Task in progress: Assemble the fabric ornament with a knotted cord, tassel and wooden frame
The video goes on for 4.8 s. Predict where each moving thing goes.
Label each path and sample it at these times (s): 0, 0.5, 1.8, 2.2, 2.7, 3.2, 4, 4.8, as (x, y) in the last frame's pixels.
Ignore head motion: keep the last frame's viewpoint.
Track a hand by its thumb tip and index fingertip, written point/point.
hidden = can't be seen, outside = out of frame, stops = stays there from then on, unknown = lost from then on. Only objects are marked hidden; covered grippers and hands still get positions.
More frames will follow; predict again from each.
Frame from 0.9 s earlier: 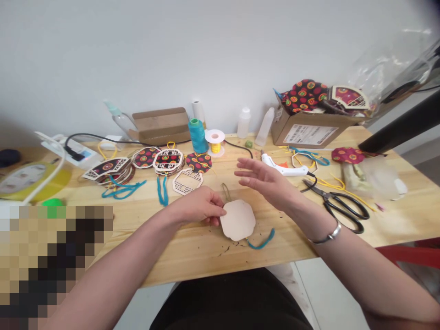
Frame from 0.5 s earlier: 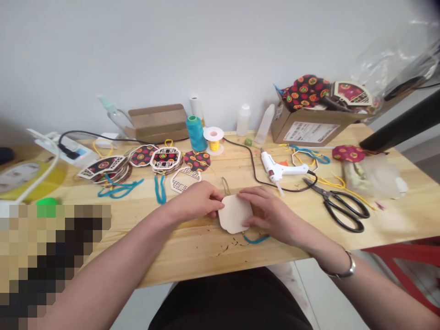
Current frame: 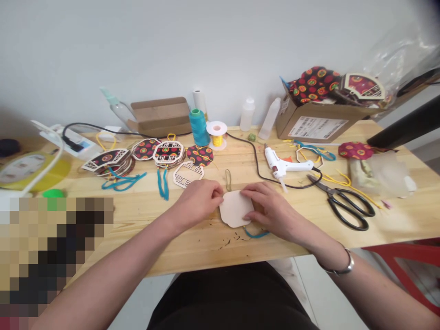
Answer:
left hand: (222, 198)/(223, 199) (234, 225)/(230, 194) (231, 223)/(229, 193) (229, 223)/(226, 193) (232, 224)/(219, 188) (234, 221)/(217, 185) (227, 224)/(229, 201) (215, 215)/(217, 194)
right hand: (246, 214)/(239, 195) (249, 218)/(241, 190) (248, 220)/(241, 194) (248, 220)/(240, 195) (252, 221)/(257, 184) (257, 220)/(262, 181) (254, 208)/(245, 197) (285, 165)/(280, 158)

